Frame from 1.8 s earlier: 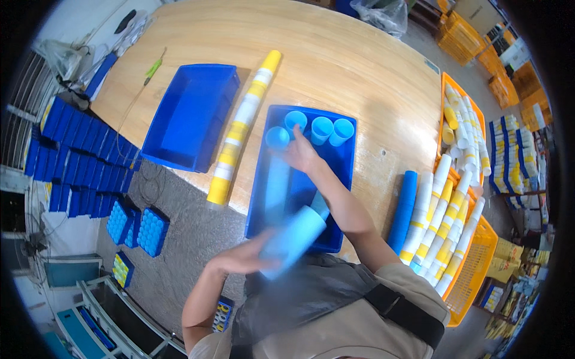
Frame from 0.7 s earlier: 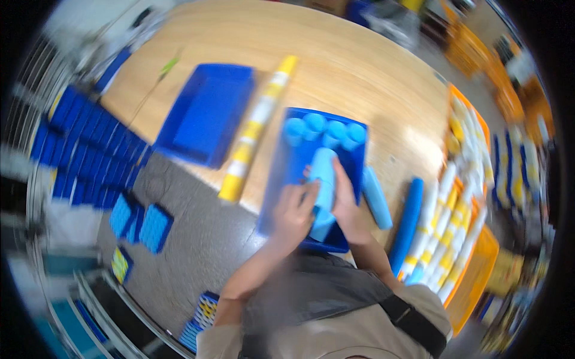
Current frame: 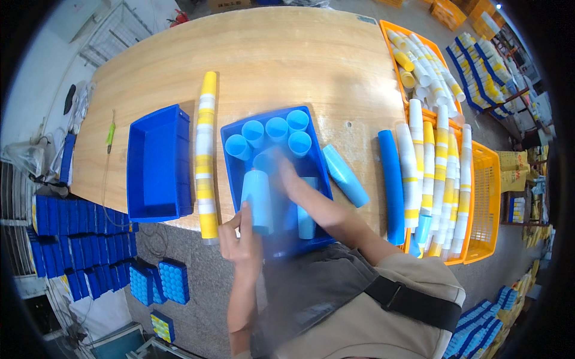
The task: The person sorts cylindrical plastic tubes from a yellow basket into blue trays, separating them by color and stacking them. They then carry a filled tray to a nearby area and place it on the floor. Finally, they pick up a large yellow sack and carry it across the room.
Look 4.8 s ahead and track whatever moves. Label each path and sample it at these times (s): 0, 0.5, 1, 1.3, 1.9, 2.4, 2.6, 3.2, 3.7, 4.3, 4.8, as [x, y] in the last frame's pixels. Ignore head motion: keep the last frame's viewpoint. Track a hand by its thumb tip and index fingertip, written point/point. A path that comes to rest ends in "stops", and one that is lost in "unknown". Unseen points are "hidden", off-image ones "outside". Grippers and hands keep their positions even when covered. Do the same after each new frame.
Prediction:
stack of light blue tubes: [257, 202] [245, 200] [249, 198] [243, 170] stops
stack of light blue tubes: [307, 208] [307, 208] [307, 208] [307, 204] [281, 224] [269, 235] [257, 234] [242, 234] [274, 229] [281, 209] [279, 191]
long stack of light blue tubes: [345, 176] [345, 176] [345, 176] [345, 176] [345, 176] [345, 176] [345, 176] [345, 176] [345, 176] [335, 180] [282, 242]
left hand: [237, 220]/[241, 201] [231, 221]/[231, 223] [232, 195]/[230, 200] [228, 163]/[220, 166] [268, 227]/[276, 222] [252, 228]/[276, 232] [241, 231]/[266, 232] [236, 237]/[253, 240] [270, 253]/[261, 252] [273, 209]/[268, 220] [253, 223]/[282, 226]
right hand: [271, 152]/[258, 164] [239, 178]/[232, 189] [277, 204]/[269, 196] [306, 211]/[295, 208] [270, 194]/[258, 202] [278, 190]/[265, 197] [264, 201]/[253, 211] [241, 212]/[237, 219] [274, 213]/[266, 221] [331, 190]/[339, 178] [303, 228]/[292, 207]

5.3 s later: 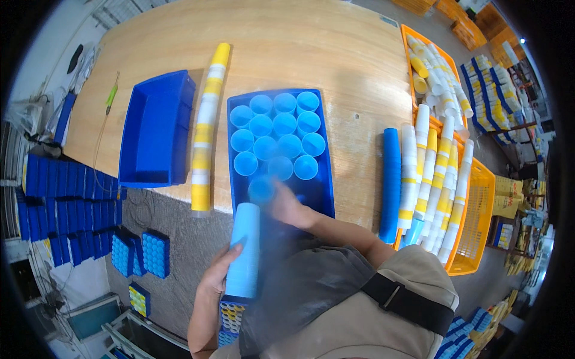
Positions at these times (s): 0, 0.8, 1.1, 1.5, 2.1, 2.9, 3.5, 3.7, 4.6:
long stack of light blue tubes: [243, 250] [263, 247] [261, 252] [254, 252] [216, 241] [277, 221] hidden hidden hidden
short stack of light blue tubes: [412, 234] [412, 234] [412, 234] [412, 234] [412, 234] [412, 234] [412, 234] [420, 232] [388, 220]
left hand: [240, 244]/[251, 242] [254, 250]/[267, 251] [251, 250]/[264, 252] [246, 259]/[259, 257] [229, 265]/[198, 247] [267, 239]/[265, 236] [321, 241]/[323, 235] [372, 253]/[374, 247] [231, 229]/[233, 221]
right hand: [268, 183]/[254, 190] [306, 195]/[285, 207] [290, 191]/[270, 203] [262, 205]/[250, 221] [264, 235]/[260, 215] [315, 222]/[332, 189] [359, 237]/[370, 227] [401, 234]/[415, 226] [407, 221]/[400, 214]

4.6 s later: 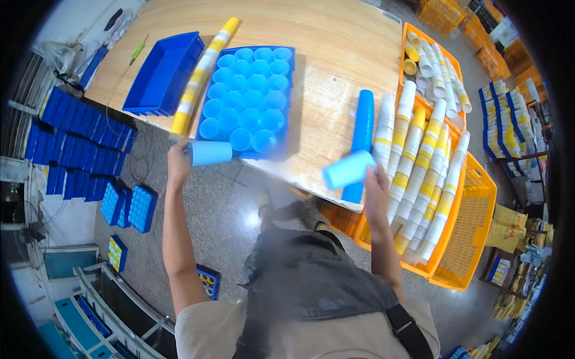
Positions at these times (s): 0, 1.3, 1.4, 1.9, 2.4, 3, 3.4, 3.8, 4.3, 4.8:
blue plastic tray for light blue tubes: [246, 101] [243, 100] [246, 101] [125, 125] [105, 211] [108, 201] stops
blue plastic tray of light blue tubes: [142, 208] [142, 208] [142, 208] [142, 208] [142, 208] [142, 208] [142, 208] [139, 210] [107, 211] [94, 198]
left hand: [192, 151]/[196, 144] [236, 143]/[240, 144] [238, 147]/[242, 151] [139, 183]/[140, 178] [99, 238]/[106, 241] [163, 259]/[168, 257] [148, 242]/[153, 241] [146, 243]/[152, 242] [134, 241]/[139, 239] [132, 248]/[138, 247]
right hand: [368, 169]/[363, 164] [268, 99]/[285, 83] [281, 95]/[295, 90] [170, 109]/[188, 94] [121, 187]/[127, 184] [115, 195]/[118, 195] [128, 196]/[132, 191] [145, 195]/[149, 191] [112, 185]/[117, 183] [115, 176]/[119, 174]

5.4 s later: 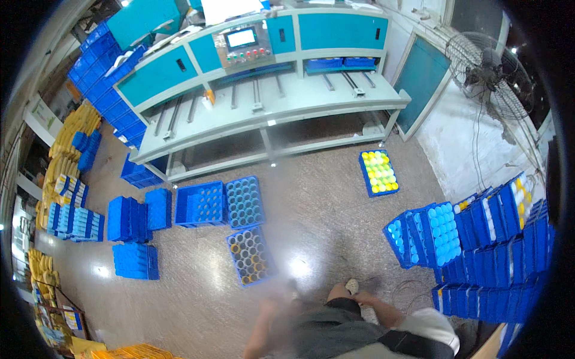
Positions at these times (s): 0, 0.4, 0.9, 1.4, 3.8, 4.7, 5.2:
left hand: [277, 299]/[276, 297] [231, 336]/[235, 337] [186, 335]/[191, 336] [136, 334]/[138, 334] unknown
right hand: [349, 299]/[352, 297] [316, 276]/[321, 276] [219, 258]/[225, 255] [195, 296]/[202, 296] [62, 253]/[63, 252] [52, 245]/[53, 245] [46, 244]/[47, 244]

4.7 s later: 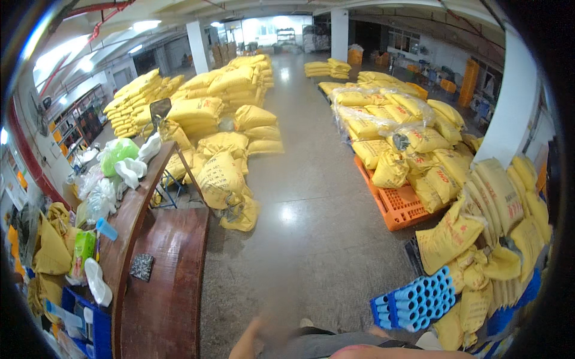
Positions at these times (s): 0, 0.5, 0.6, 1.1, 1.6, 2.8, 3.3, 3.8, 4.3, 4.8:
large tied yellow sack: [254, 118] [254, 118] [254, 118] [254, 118] [254, 118] [251, 112] [250, 121] [256, 108] [269, 104] [270, 104]
left hand: [268, 321]/[265, 320] [253, 244]/[254, 247] [261, 202]/[262, 204] [273, 152]/[271, 156] [259, 140]/[257, 142] [261, 117]/[262, 118] [264, 119]/[263, 125] [265, 115]/[265, 118] [272, 108]/[273, 111] [272, 107]/[273, 111]
right hand: [362, 325]/[362, 326] [338, 205]/[340, 208] [342, 198]/[345, 202] [325, 140]/[329, 141] [254, 111]/[252, 111] [249, 102]/[247, 101] [241, 112]/[241, 112] [257, 96]/[256, 95] [274, 88]/[272, 88] [277, 88]/[275, 88]

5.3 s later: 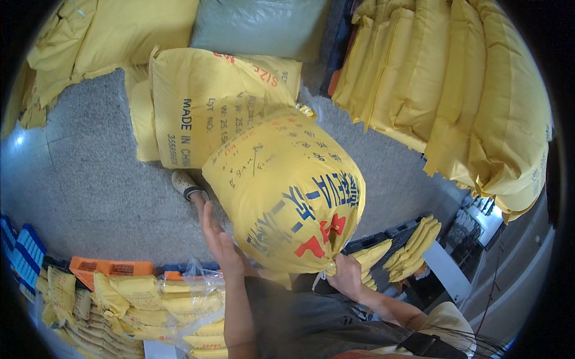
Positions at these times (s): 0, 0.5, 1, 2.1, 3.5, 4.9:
large tied yellow sack: [286, 189] [288, 188] [287, 187] [295, 170] [223, 77] [232, 63]
left hand: [218, 229]/[207, 202] [290, 227]/[271, 195] [289, 225]/[274, 197] [258, 196]/[249, 168] [102, 253]/[105, 253] [201, 60]/[192, 59]
right hand: [326, 268]/[335, 262] [323, 269]/[333, 262] [321, 255]/[327, 249] [317, 245]/[319, 237] [246, 27]/[249, 21] [195, 150]/[199, 146]

